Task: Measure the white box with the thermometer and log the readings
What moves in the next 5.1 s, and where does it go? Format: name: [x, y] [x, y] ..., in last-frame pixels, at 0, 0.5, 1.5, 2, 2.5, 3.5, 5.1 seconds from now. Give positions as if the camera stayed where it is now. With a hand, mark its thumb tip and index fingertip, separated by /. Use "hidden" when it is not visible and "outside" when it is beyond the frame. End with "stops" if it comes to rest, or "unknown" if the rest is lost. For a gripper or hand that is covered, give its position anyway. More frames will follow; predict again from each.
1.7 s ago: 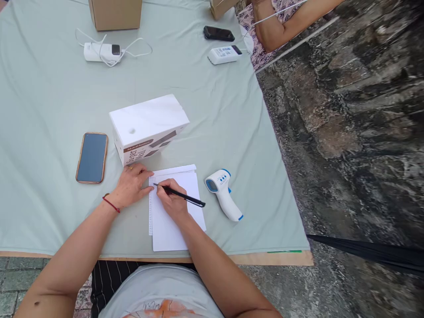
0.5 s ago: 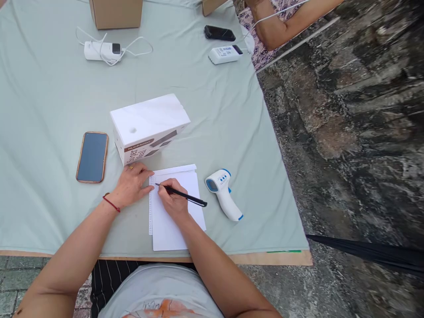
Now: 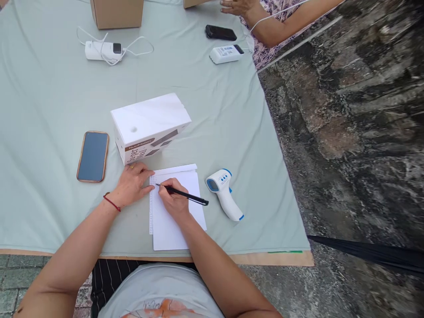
white and blue infrared thermometer: [224, 193] [224, 193] [224, 193] [224, 193] [213, 179] [161, 179] [212, 177]
white Super Meal box: [150, 127] [150, 127] [150, 127] [150, 127] [144, 138] [143, 144] hidden
left hand: [151, 186]/[152, 175] [151, 186]/[152, 175] [149, 193]/[151, 172] [139, 180]/[133, 178] [133, 154]/[120, 140] [129, 152]/[121, 141] unknown
right hand: [161, 188]/[162, 191] [163, 187]/[163, 190] [187, 171]/[177, 157] [230, 176]/[217, 162] [206, 185]/[206, 179] [151, 177]/[151, 178] [204, 180]/[207, 183]

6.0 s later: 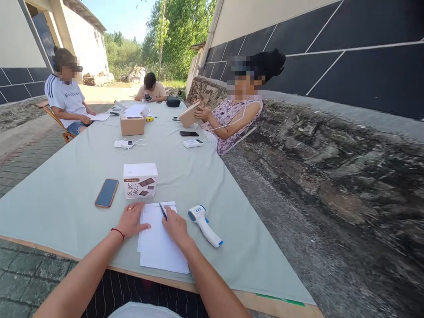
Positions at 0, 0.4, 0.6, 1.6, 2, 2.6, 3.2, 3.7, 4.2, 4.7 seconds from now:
black pen: [164, 212] [178, 222] [181, 222] [180, 228] [180, 228] [179, 229] [184, 229] [182, 221] [176, 225] [173, 225]
left hand: [150, 226]/[146, 205] [154, 229]/[148, 206] [156, 233]/[150, 209] [158, 233]/[151, 212] [158, 233]/[151, 212] [158, 233]/[151, 213] [160, 234]/[152, 212] [163, 239]/[155, 212] [154, 229]/[155, 212] [155, 227]/[155, 212]
right hand: [166, 218]/[164, 209] [178, 219]/[173, 210] [179, 221]/[177, 209] [168, 220]/[166, 215] [168, 220]/[165, 215] [168, 221]/[165, 216] [170, 223]/[168, 219] [165, 219]/[165, 219] [160, 223]/[160, 225] [159, 224]/[159, 225]

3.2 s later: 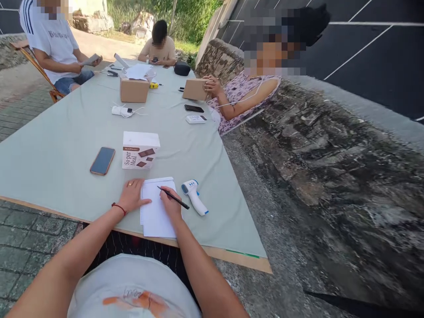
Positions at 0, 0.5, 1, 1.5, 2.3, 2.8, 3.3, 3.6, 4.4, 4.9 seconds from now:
black pen: [174, 198] [171, 191] [163, 193] stops
right hand: [162, 192]/[160, 189] [158, 189]/[157, 188] [152, 192]/[152, 193] stops

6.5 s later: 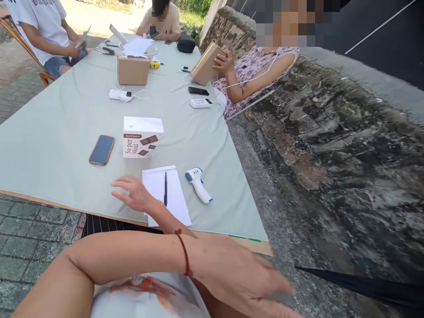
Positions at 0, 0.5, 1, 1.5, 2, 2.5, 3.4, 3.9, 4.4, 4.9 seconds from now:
white and blue infrared thermometer: [198, 185] [198, 185] [191, 173] [147, 169] [145, 169] [144, 169] [189, 166] [202, 166] [204, 181] [204, 181]
left hand: outside [170, 194]/[174, 180] [131, 152]/[124, 137] [123, 152]/[124, 150] [124, 152]/[124, 149] [130, 155]/[125, 148] [128, 152]/[119, 140] [122, 138]/[99, 122] [174, 141]/[178, 139] [141, 181]/[141, 171]
right hand: [108, 187]/[104, 184] [184, 165]/[183, 160] [184, 175]/[187, 174] [143, 171]/[142, 176] [140, 170]/[142, 175] [139, 169]/[142, 175] [181, 175]/[185, 169] [182, 175]/[187, 164] [138, 196]/[139, 194] [165, 176]/[162, 172]

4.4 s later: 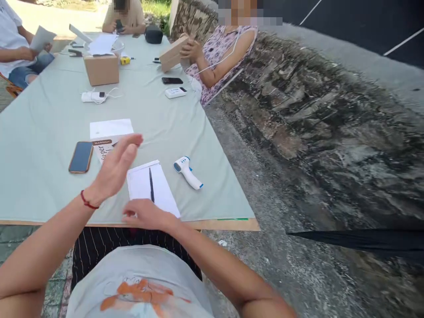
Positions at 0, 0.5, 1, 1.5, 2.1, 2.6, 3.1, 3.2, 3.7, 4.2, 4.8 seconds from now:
left hand: [139, 147]/[148, 142] [128, 187]/[127, 176] [132, 189]/[131, 179] [134, 194]/[131, 182] [135, 196]/[131, 185] [135, 194]/[131, 181] stops
right hand: [126, 203]/[127, 201] [152, 177]/[148, 173] [149, 176]/[150, 171] [139, 185]/[139, 184] [141, 192]/[141, 191] [140, 187]/[141, 187] [141, 186]/[143, 187] [140, 187]/[142, 188] stops

